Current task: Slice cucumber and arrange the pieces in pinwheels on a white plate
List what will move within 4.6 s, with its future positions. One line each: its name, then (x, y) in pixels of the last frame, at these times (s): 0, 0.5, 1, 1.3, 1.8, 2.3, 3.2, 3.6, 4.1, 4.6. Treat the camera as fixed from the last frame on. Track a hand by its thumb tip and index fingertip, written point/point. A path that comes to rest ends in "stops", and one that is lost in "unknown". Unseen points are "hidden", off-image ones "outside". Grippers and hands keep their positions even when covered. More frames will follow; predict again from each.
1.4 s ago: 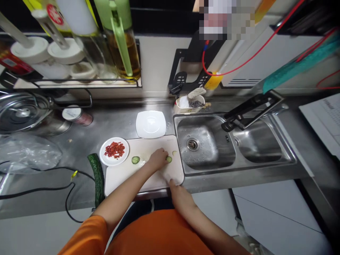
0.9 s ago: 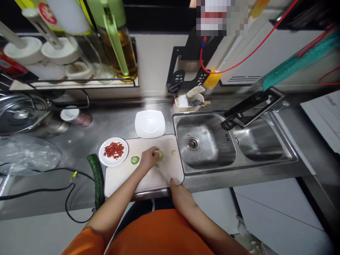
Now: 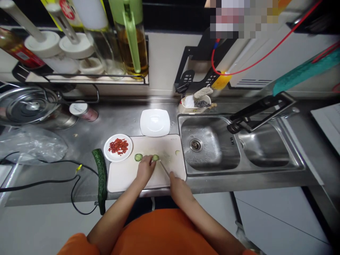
cleaver with black handle: (165, 170) (162, 168) (161, 169) (166, 175) (168, 176) (168, 177) (181, 162) (180, 169) stops
round cucumber slice: (156, 158) (156, 158) (155, 158) (155, 158) (155, 158) (138, 156) hidden hidden (137, 156) (137, 156)
square white plate: (155, 123) (155, 123) (155, 123) (155, 123) (155, 123) (155, 123) (155, 123) (155, 123) (156, 122) (158, 144)
left hand: (154, 161)/(155, 157) (153, 161)/(154, 157) (154, 161)/(155, 157) (154, 161)/(155, 155) (155, 158)/(153, 159) (135, 157)/(135, 156) (140, 158)/(143, 155) (141, 156)/(143, 152) (144, 130)/(142, 129) (144, 154)/(142, 151)
right hand: (177, 183)/(171, 176) (173, 180)/(167, 177) (172, 181)/(167, 173) (179, 190)/(172, 183) (182, 192)/(174, 183) (182, 190)/(174, 182) (180, 175)/(177, 162) (174, 156)/(174, 149) (170, 129)/(169, 126) (174, 152)/(174, 145)

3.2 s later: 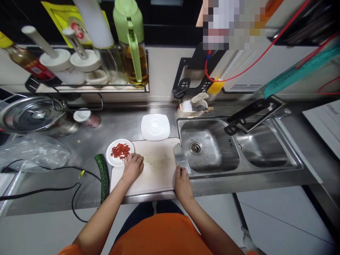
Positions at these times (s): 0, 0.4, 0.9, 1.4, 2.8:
square white plate: (155, 127) (155, 127) (156, 126) (159, 147) (159, 155)
left hand: (142, 162)/(144, 159) (143, 159)/(144, 156) (145, 134)/(142, 134) (145, 158)/(143, 155) (135, 161)/(136, 154)
right hand: (182, 178)/(178, 165) (175, 159)/(174, 152) (170, 133)/(169, 130) (175, 154)/(175, 148) (172, 165)/(171, 157)

